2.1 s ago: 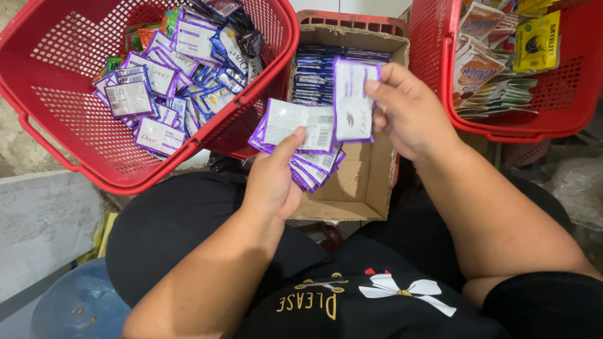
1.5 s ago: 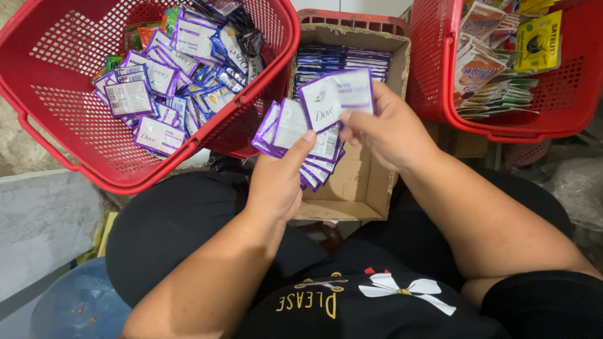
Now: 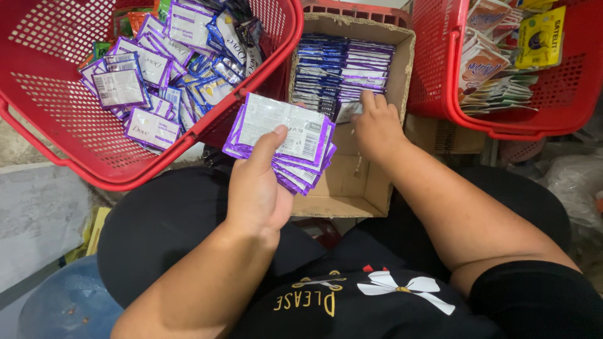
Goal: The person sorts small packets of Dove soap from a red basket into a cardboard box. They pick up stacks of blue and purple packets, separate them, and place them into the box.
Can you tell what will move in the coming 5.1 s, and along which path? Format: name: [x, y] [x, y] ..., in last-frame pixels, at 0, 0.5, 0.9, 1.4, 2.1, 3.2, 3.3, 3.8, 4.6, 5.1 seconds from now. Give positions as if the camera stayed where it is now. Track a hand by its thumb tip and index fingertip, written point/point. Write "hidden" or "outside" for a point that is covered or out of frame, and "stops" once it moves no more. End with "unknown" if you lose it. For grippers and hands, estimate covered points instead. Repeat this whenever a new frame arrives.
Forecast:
stack of purple Dove sachets: [281, 141] [282, 144] [284, 144] [285, 138] [317, 136] [315, 142] [313, 142] [314, 142] [282, 148] [284, 151]
purple and white Dove sachet: [284, 128] [285, 132] [287, 132] [290, 125] [354, 94] [353, 92] [347, 101] [356, 130] [352, 118] [353, 121]
purple and white Dove sachet: hidden hidden hidden hidden [330, 129] [332, 145] [332, 148] [325, 139] [294, 143] [296, 144]
left hand: [280, 130]/[289, 117] [281, 133]/[291, 119] [283, 133]/[293, 118] [290, 129]/[295, 112] [312, 116]/[322, 107] [318, 122]/[328, 109] [315, 121]/[324, 106] [319, 125]/[328, 114] [266, 126]/[288, 107] [268, 127]/[289, 109]
right hand: [356, 129]/[356, 124] [359, 146]/[351, 126] [340, 143]/[336, 120] [349, 144]/[339, 123] [373, 112]/[373, 92] [355, 111]/[367, 80] [350, 116]/[357, 83] [362, 120]/[362, 110] [365, 133]/[356, 122] [357, 146]/[354, 133]

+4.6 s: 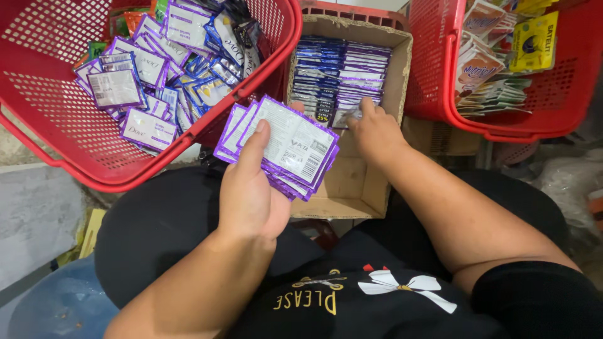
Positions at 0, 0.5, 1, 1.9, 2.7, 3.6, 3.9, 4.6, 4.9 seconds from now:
stack of purple Dove sachets: [278, 146] [280, 148] [283, 149] [301, 143] [305, 142] [292, 138] [292, 141] [272, 144] [273, 144]
purple and white Dove sachet: [290, 140] [292, 142] [294, 142] [331, 99] [345, 86] [351, 123] [348, 121] [349, 122] [352, 118]
purple and white Dove sachet: hidden hidden hidden [311, 142] [317, 144] [303, 139] [303, 141] [284, 142] [285, 143]
left hand: [262, 123]/[284, 105] [264, 124]/[285, 107] [266, 125]/[292, 110] [295, 125]/[304, 112] [310, 128]/[317, 112] [294, 123]/[296, 104] [295, 124]/[296, 104] [263, 125]/[264, 99] [265, 127]/[264, 100]
right hand: [361, 132]/[351, 121] [353, 145]/[350, 132] [342, 146]/[335, 121] [357, 131]/[358, 122] [354, 112]/[358, 86] [366, 117]/[363, 106] [364, 140]/[350, 127] [355, 153]/[343, 128] [355, 159]/[338, 117]

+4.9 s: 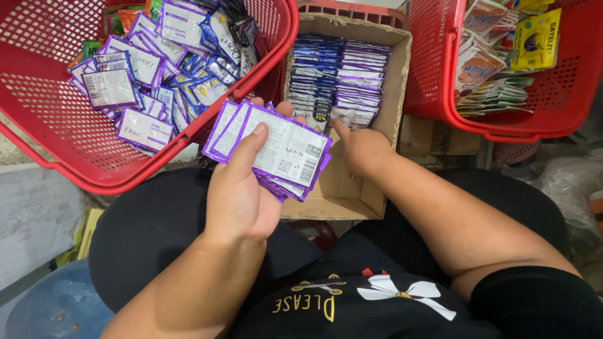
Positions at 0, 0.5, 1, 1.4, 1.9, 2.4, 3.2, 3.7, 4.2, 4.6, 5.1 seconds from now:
stack of purple Dove sachets: [269, 147] [279, 136] [286, 146] [278, 141] [259, 142] [264, 155] [270, 156] [274, 135] [274, 138] [273, 135] [260, 137]
purple and white Dove sachet: [282, 146] [295, 129] [308, 129] [302, 130] [341, 100] [340, 123] [347, 121] hidden hidden hidden hidden
purple and white Dove sachet: hidden hidden hidden hidden [273, 146] [278, 158] [283, 161] [287, 135] [304, 113] [297, 113] [336, 114]
left hand: [261, 130]/[261, 101] [279, 129]/[281, 105] [259, 117]/[284, 103] [287, 133]/[275, 103] [262, 131]/[253, 103] [263, 140]/[255, 107] [266, 142]/[262, 111] [272, 122]/[269, 100] [253, 115]/[280, 102] [287, 127]/[284, 106] [265, 126]/[255, 101]
right hand: [354, 159]/[337, 117] [342, 127]/[343, 119] [351, 142]/[346, 135] [344, 141]/[345, 110] [354, 101]/[353, 80] [346, 137]/[344, 135] [343, 150]/[336, 120] [330, 113]/[332, 123] [341, 131]/[344, 123] [332, 136]/[335, 105] [349, 113]/[348, 97]

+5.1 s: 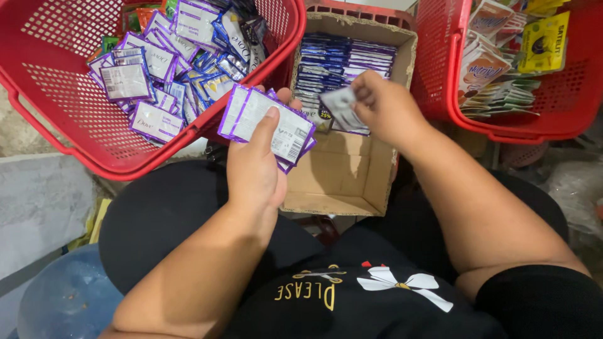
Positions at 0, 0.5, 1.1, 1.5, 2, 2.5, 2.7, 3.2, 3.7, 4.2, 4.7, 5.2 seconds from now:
stack of purple Dove sachets: [269, 125] [273, 129] [277, 128] [283, 128] [290, 126] [290, 129] [297, 132] [291, 129] [312, 139] [290, 132] stops
purple and white Dove sachet: [343, 108] [346, 121] [353, 122] [357, 124] hidden hidden hidden hidden hidden hidden hidden hidden
purple and white Dove sachet: [275, 127] [277, 129] [282, 128] [289, 129] [300, 121] [309, 126] [322, 133] [354, 80] [347, 138] [348, 135] [347, 131] [351, 131]
purple and white Dove sachet: hidden hidden hidden hidden hidden hidden hidden [289, 123] [311, 131] [289, 128] stops
left hand: [274, 113]/[266, 90] [278, 114]/[269, 91] [282, 115]/[275, 91] [279, 119]/[288, 95] [297, 116]/[300, 98] [292, 117]/[297, 99] [305, 123]/[306, 103] [287, 113]/[292, 94] [330, 138]/[324, 115] [292, 117]/[297, 98] [292, 117]/[300, 100] [293, 119]/[302, 102]
right hand: [355, 107]/[355, 91] [353, 128]/[350, 126] [355, 147]/[335, 117] [356, 143]/[345, 125] [334, 129]/[333, 118] [332, 152]/[331, 143] [338, 138]/[338, 104] [358, 105]/[349, 94] [360, 129]/[360, 83] [358, 127]/[352, 123] [359, 135]/[355, 131] [352, 165]/[337, 141]

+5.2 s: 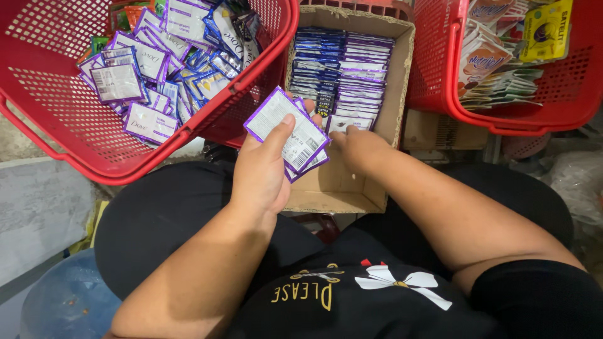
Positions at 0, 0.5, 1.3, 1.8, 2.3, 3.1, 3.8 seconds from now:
stack of purple Dove sachets: [287, 133] [289, 132] [320, 143] hidden hidden hidden hidden
purple and white Dove sachet: [286, 130] [288, 129] [318, 114] [343, 71] [347, 127] [353, 126] hidden
purple and white Dove sachet: hidden hidden [322, 152] [319, 148] [309, 137] [308, 135] [301, 130]
left hand: [288, 118]/[297, 100] [284, 120]/[298, 98] [285, 115]/[303, 107] [299, 131]/[291, 102] [284, 123]/[277, 98] stops
right hand: [350, 161]/[334, 137] [353, 152]/[340, 130] [350, 125]/[338, 116] [368, 83]/[361, 75] [357, 119]/[355, 114] [349, 149]/[343, 142] [334, 113]/[329, 116]

